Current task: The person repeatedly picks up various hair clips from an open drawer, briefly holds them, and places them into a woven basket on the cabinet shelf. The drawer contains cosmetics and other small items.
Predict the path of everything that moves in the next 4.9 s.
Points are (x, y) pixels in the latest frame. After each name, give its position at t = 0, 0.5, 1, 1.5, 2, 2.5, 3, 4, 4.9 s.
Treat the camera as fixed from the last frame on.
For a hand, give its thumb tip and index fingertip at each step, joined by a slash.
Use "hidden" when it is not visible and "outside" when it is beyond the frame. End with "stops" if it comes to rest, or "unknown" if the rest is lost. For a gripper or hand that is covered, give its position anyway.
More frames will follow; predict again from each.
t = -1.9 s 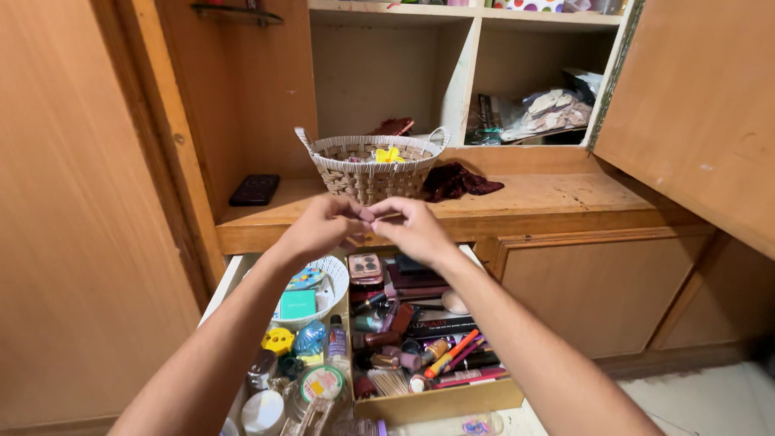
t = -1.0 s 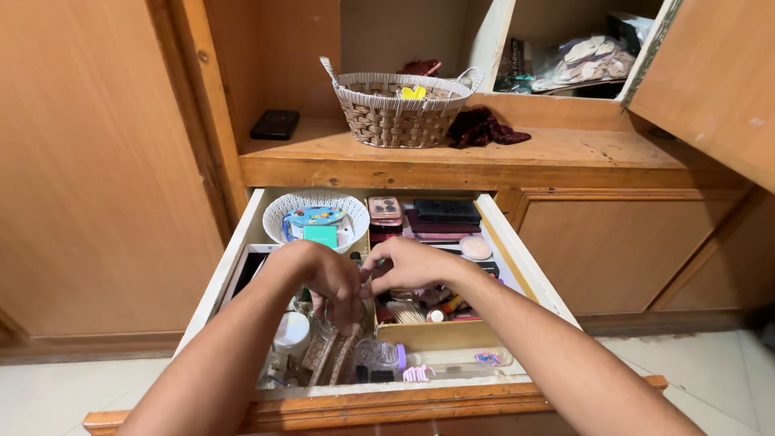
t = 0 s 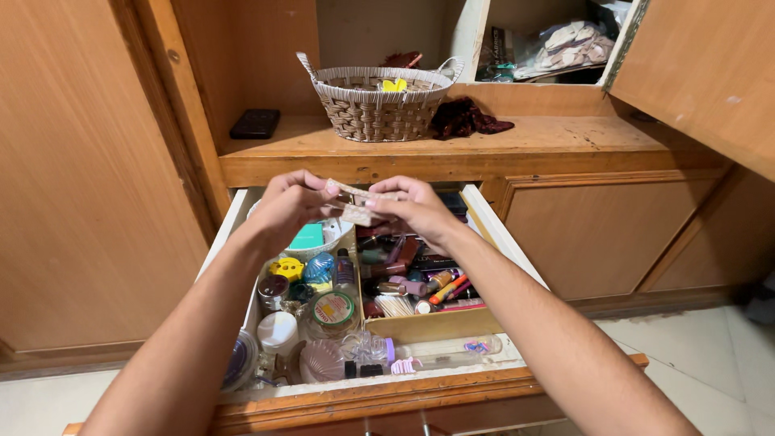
beige rectangular claw clip: (356, 201) (383, 199) (364, 195) (361, 192) (359, 194) (367, 196) (367, 193) (367, 176) (371, 173)
left hand: (331, 188)/(326, 189) (369, 201)/(340, 159) (360, 196)/(358, 174) (358, 194)/(360, 174) (364, 197)/(365, 177) (375, 209)/(361, 171) (374, 206)/(366, 176) (363, 199)/(360, 188) (346, 170)/(345, 174)
right hand: (372, 202)/(372, 193) (379, 210)/(377, 187) (380, 198)/(385, 177) (374, 199)/(374, 181) (379, 202)/(378, 184) (382, 194)/(383, 188) (384, 190)/(385, 184) (378, 185)/(378, 170) (398, 167)/(386, 179)

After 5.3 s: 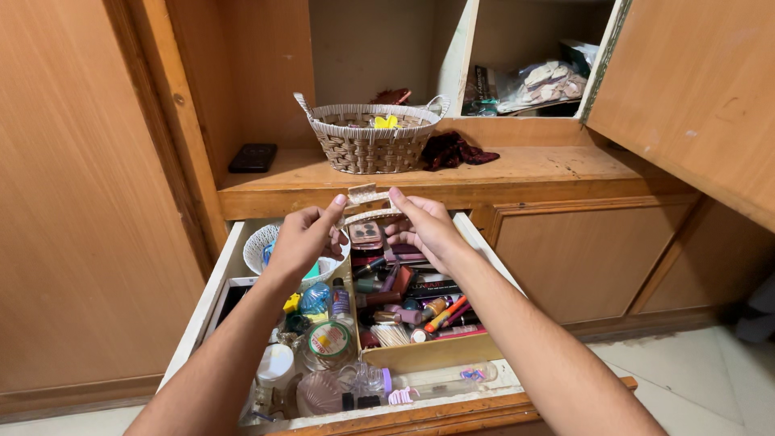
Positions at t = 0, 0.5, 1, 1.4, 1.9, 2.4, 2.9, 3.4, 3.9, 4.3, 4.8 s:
beige rectangular claw clip: (368, 203) (364, 204) (361, 204) (359, 192) (363, 150) (366, 107) (358, 98) (358, 119) stops
left hand: (338, 201)/(341, 228) (336, 210)/(332, 194) (330, 208)/(332, 191) (320, 187)/(322, 181) (329, 159)/(331, 144) (342, 107)/(342, 110) (350, 108)/(331, 88) (323, 118)/(318, 102) (330, 148)/(330, 139) (345, 188)/(348, 180) (354, 262)/(358, 257)
right hand: (396, 192)/(385, 209) (396, 206)/(389, 188) (392, 208)/(386, 192) (392, 197)/(390, 174) (396, 158)/(391, 145) (394, 110)/(390, 105) (377, 90)/(393, 85) (385, 103)/(387, 98) (378, 141)/(370, 132) (370, 193)/(363, 186) (365, 257)/(362, 250)

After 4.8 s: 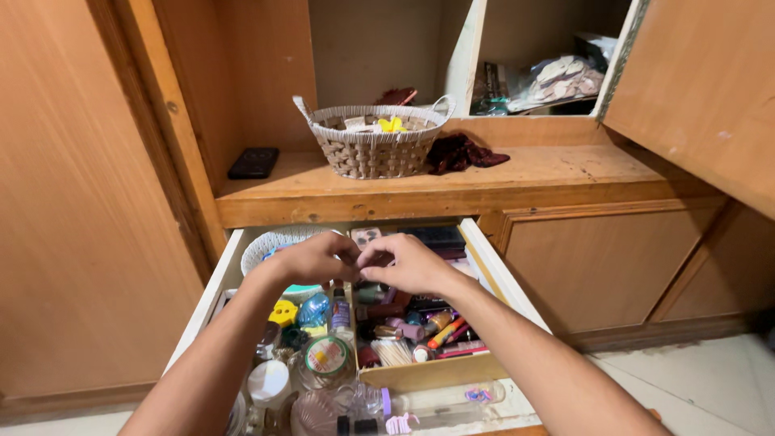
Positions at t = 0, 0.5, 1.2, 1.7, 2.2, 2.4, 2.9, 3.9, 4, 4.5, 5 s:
small blue flower clip: (293, 337) (293, 337) (293, 337) (293, 337) (310, 318) (338, 293) (373, 244) (375, 219) (375, 215) (375, 184) (360, 148)
left hand: (355, 279)/(360, 272) (332, 325)/(342, 324) (311, 337)/(312, 326) (299, 315)/(306, 306) (304, 322)/(303, 309) (333, 293)/(332, 279) (358, 245)/(365, 237) (364, 229)/(371, 216) (364, 224)/(371, 211) (367, 195)/(369, 177) (351, 155)/(353, 143)
right hand: (366, 275)/(363, 266) (350, 349)/(346, 334) (350, 353)/(351, 342) (358, 325)/(354, 308) (355, 320)/(352, 303) (353, 303)/(350, 282) (371, 257)/(373, 235) (380, 237)/(380, 215) (380, 231)/(381, 213) (381, 196)/(382, 192) (365, 158)/(365, 155)

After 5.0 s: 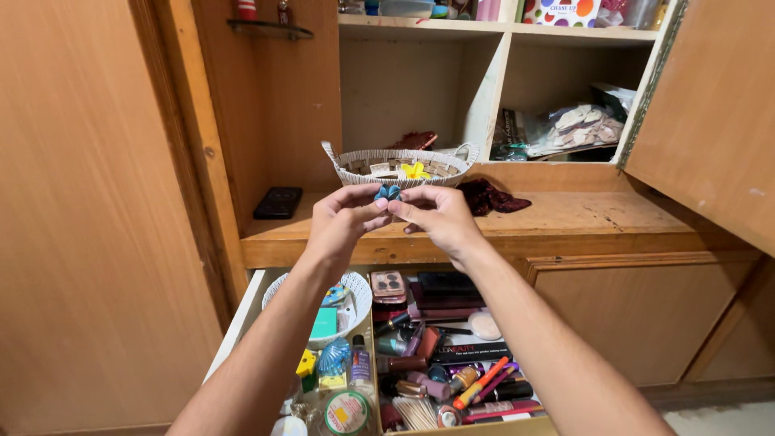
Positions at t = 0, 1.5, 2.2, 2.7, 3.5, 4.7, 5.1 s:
small blue flower clip: (389, 194) (381, 228) (383, 229) (384, 230) (378, 234) (386, 226) (388, 227)
left hand: (380, 201)/(382, 188) (377, 237)/(374, 229) (385, 242)/(382, 224) (388, 248)/(379, 224) (376, 243)/(371, 231) (382, 236)/(386, 227) (379, 236)/(384, 230)
right hand: (394, 204)/(393, 201) (391, 242)/(388, 229) (396, 239)/(395, 238) (397, 241)/(395, 237) (389, 246)/(388, 232) (397, 232)/(389, 230) (399, 237)/(393, 231)

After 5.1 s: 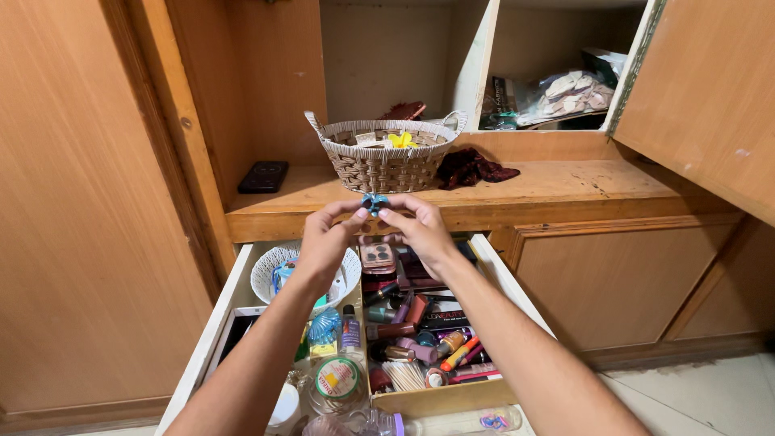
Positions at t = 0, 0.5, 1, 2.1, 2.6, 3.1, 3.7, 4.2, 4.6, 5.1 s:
small blue flower clip: (374, 203) (376, 201) (377, 201) (393, 142) (404, 111) (423, 144) hidden hidden hidden hidden
left hand: (364, 212)/(370, 206) (370, 212)/(371, 199) (369, 211)/(368, 201) (385, 150)/(385, 142) (393, 112)/(393, 107) (379, 126)/(389, 109) (359, 144)/(366, 133) (360, 180)/(363, 171) (360, 222)/(363, 216) (363, 267)/(363, 264)
right hand: (385, 213)/(379, 207) (384, 209)/(379, 199) (384, 211)/(381, 201) (405, 146)/(404, 141) (414, 114)/(412, 106) (421, 119)/(427, 108) (422, 131)/(420, 120) (403, 179)/(397, 167) (393, 230)/(386, 219) (376, 274)/(372, 263)

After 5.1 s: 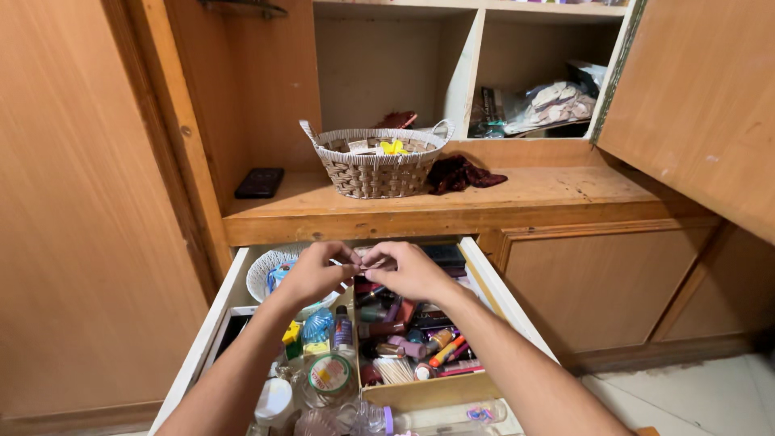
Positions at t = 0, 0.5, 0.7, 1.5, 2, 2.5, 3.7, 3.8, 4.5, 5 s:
clear flower claw clip: (357, 417) (357, 417) (357, 417) (351, 424) (341, 330) (363, 260) (368, 256) (367, 254) (362, 246) (363, 248)
left hand: (355, 269)/(355, 267) (352, 336)/(356, 337) (341, 372)/(349, 377) (325, 371)/(327, 378) (343, 300)/(348, 310) (356, 268)/(355, 257) (351, 258)/(349, 252) stops
right hand: (367, 275)/(364, 265) (368, 344)/(373, 327) (359, 384)/(366, 365) (359, 431)/(360, 404) (356, 327)/(356, 317) (373, 261)/(370, 256) (362, 265)/(373, 243) (363, 266)/(370, 252) (363, 264)/(366, 259) (362, 265)/(363, 259)

